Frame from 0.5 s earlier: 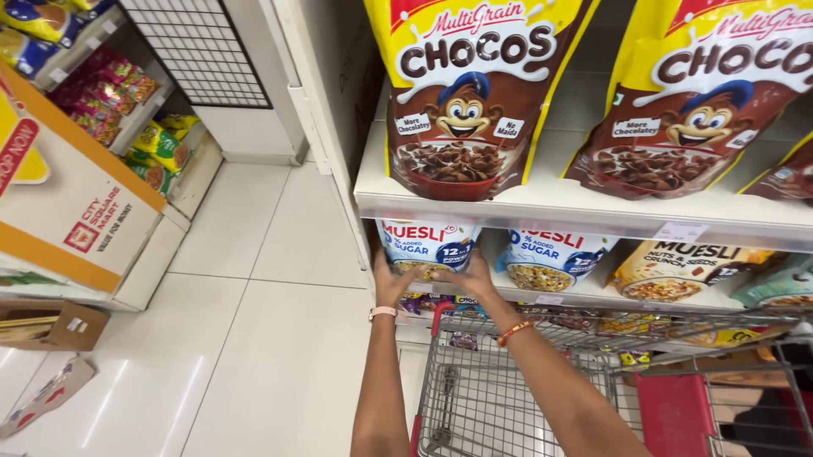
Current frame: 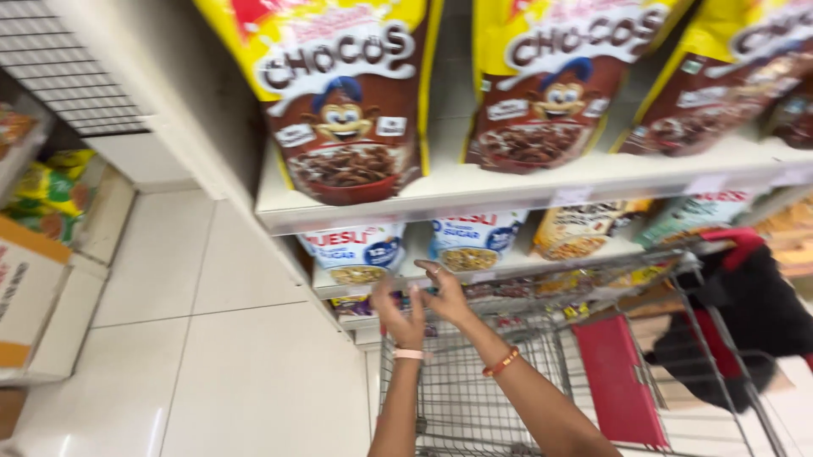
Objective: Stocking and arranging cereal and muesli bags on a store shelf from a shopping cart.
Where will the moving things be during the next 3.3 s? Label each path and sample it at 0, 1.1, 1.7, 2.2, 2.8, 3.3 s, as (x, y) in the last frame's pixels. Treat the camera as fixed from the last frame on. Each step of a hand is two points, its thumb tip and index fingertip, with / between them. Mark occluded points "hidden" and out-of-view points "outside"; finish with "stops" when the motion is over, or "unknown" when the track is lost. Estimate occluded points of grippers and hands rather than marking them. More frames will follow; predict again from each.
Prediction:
green fruit magic muesli bag: (696, 216) (696, 216) (696, 216) (697, 232) (696, 239) (745, 225)
left hand: (415, 287)/(388, 279) (591, 266)/(559, 245) (645, 291)/(623, 264) (681, 199)/(661, 189) (660, 220)/(649, 212) (742, 276)/(702, 245)
right hand: (416, 290)/(420, 262) (600, 250)/(602, 234) (724, 222)/(769, 212) (800, 192)/(782, 185) (794, 196)/(789, 187) (800, 232)/outside

